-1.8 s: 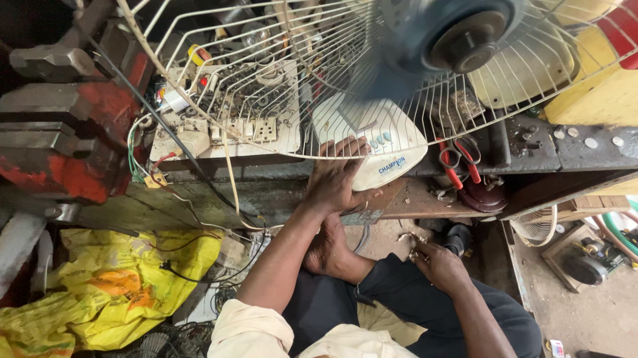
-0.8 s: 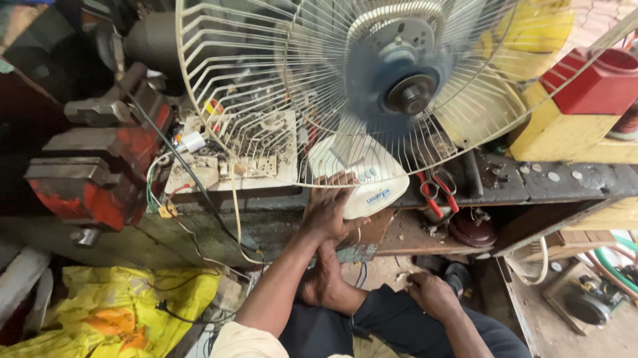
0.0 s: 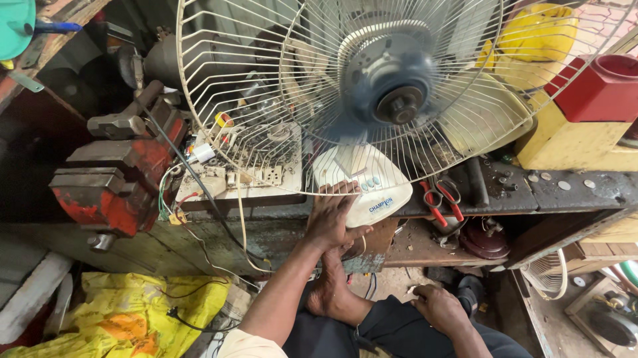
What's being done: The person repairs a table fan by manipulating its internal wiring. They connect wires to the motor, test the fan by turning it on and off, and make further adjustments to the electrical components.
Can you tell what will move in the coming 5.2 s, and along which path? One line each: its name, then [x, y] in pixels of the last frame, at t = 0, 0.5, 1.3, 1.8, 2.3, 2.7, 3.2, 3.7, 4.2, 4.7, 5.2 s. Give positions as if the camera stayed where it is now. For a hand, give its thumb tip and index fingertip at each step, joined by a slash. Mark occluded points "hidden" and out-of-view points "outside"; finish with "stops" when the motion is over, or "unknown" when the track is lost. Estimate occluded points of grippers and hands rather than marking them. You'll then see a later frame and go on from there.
white table fan with blue blades: [379, 104] [379, 104] [390, 109] [387, 108] [402, 114] [398, 137] [365, 102] [340, 92] [341, 88] [349, 97] [360, 97]
left hand: [371, 231]/[358, 191] [371, 232]/[358, 190] [343, 153]/[330, 129] [348, 151]/[338, 133] [347, 146]/[342, 134] [356, 175]/[369, 164] [340, 189]/[333, 178] [339, 179]/[318, 171] [347, 177]/[326, 162] [363, 187]/[342, 165] [368, 183]/[342, 165]
right hand: [414, 303]/[417, 293] [413, 303]/[417, 294] [398, 302]/[399, 285] [356, 248]/[374, 230] [378, 251]/[394, 237] [406, 270]/[415, 253] [419, 241]/[425, 229] [383, 224]/[390, 200] [377, 240]/[386, 193] [349, 259]/[378, 190] [359, 214]/[371, 198]

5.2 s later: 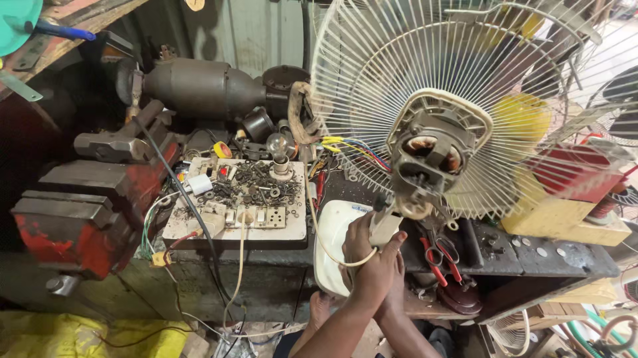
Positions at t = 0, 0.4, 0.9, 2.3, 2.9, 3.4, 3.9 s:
white table fan with blue blades: [429, 159] [423, 148] [429, 168] [422, 205] stops
left hand: [404, 234]/[376, 214] [416, 231]/[386, 209] [424, 243]/[404, 219] [419, 259]/[410, 232] stops
right hand: [372, 259]/[382, 244] [369, 278]/[374, 253] [371, 284]/[386, 245] unknown

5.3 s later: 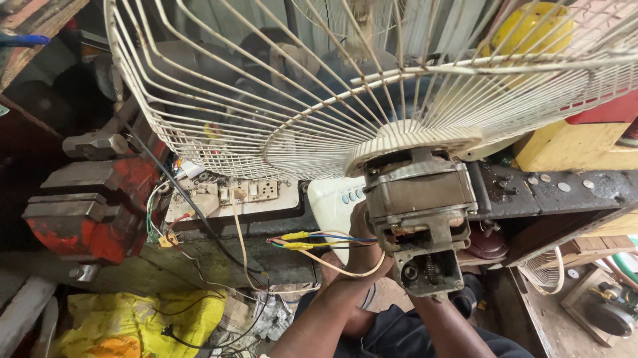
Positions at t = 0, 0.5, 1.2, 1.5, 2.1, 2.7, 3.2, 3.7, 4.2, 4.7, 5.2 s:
white table fan with blue blades: [407, 176] [390, 154] [386, 114] [388, 118] [383, 112] [386, 117] [383, 118] [388, 113] [381, 111] [371, 123] [371, 123]
left hand: [404, 234]/[387, 202] [395, 221]/[380, 194] [395, 208]/[362, 181] [394, 211]/[359, 181] [391, 202]/[363, 180] [393, 204]/[362, 179] [394, 205]/[359, 177] [393, 207]/[360, 179] [393, 209]/[360, 177] [311, 262]/[301, 242] [254, 224]/[220, 213]

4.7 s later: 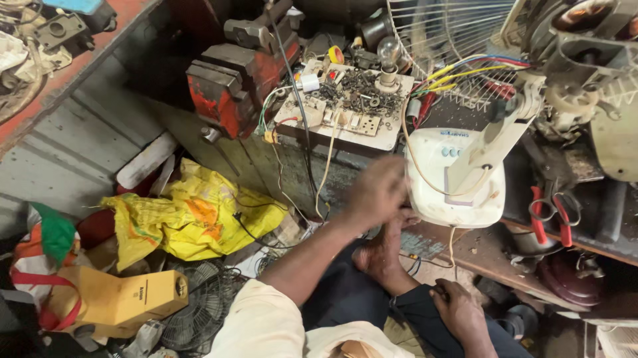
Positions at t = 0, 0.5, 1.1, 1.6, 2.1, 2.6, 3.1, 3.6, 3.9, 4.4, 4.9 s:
bundle of coloured motor wires: [449, 74] [449, 74] [449, 74] [449, 74] [448, 89] [440, 88] [416, 94] [420, 102] [417, 103] [421, 102] [418, 96]
left hand: [408, 181]/[404, 164] [367, 136]/[341, 118] [370, 132]/[345, 95] [401, 89]/[404, 77] [436, 101]/[443, 89] [438, 115]/[433, 99] [435, 119]/[421, 99] [430, 123]/[433, 101] [423, 116]/[429, 107] [429, 109]/[438, 106] [432, 115]/[440, 107]
right hand: [433, 293]/[439, 282] [431, 297]/[440, 287] [430, 298]/[437, 289] [434, 298]/[442, 288] [435, 296]/[440, 285] [470, 152]/[473, 127] [445, 115]/[429, 76] [451, 116]/[439, 86] [450, 118]/[437, 94] [448, 125]/[436, 98] [443, 120]/[431, 99]

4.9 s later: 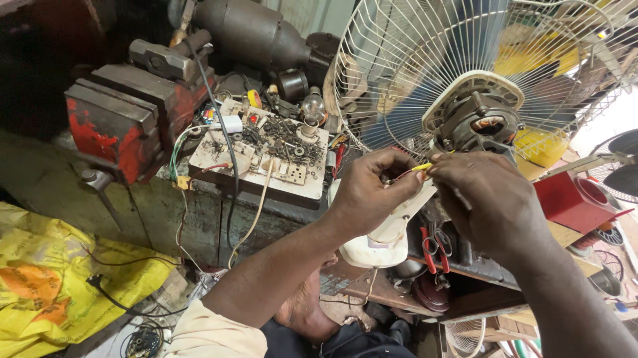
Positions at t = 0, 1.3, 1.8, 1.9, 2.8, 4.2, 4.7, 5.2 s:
bundle of coloured motor wires: [424, 167] [418, 167] [431, 173] [432, 167] [421, 156] [430, 174] [422, 169] [432, 178]
left hand: [418, 179]/[417, 172] [420, 183]/[405, 180] [421, 182]/[428, 177] [415, 173]/[425, 173] [413, 178]/[410, 168] [419, 184]/[419, 172] [424, 181]/[420, 171] [421, 187]/[430, 185]
right hand: [436, 186]/[436, 171] [432, 178]/[426, 151] [435, 178]/[443, 167] [435, 187]/[444, 181] [432, 177]/[429, 152] [443, 176]/[426, 144] [445, 181]/[427, 154] [444, 187]/[447, 168]

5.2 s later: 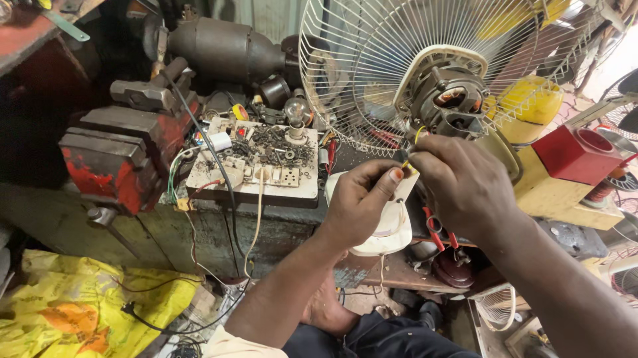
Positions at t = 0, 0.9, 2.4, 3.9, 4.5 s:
bundle of coloured motor wires: [408, 164] [395, 156] [402, 157] [413, 140] [411, 129]
strip of yellow insulating tape: [409, 169] [395, 160] [417, 153] [401, 190] [385, 244]
left hand: [399, 174]/[408, 171] [397, 174]/[394, 163] [395, 178]/[398, 171] [419, 147]/[415, 160] [416, 131]/[413, 148]
right hand: [418, 171]/[415, 153] [416, 167]/[396, 138] [441, 131]/[441, 124] [401, 221]/[410, 205] [397, 267]/[400, 254]

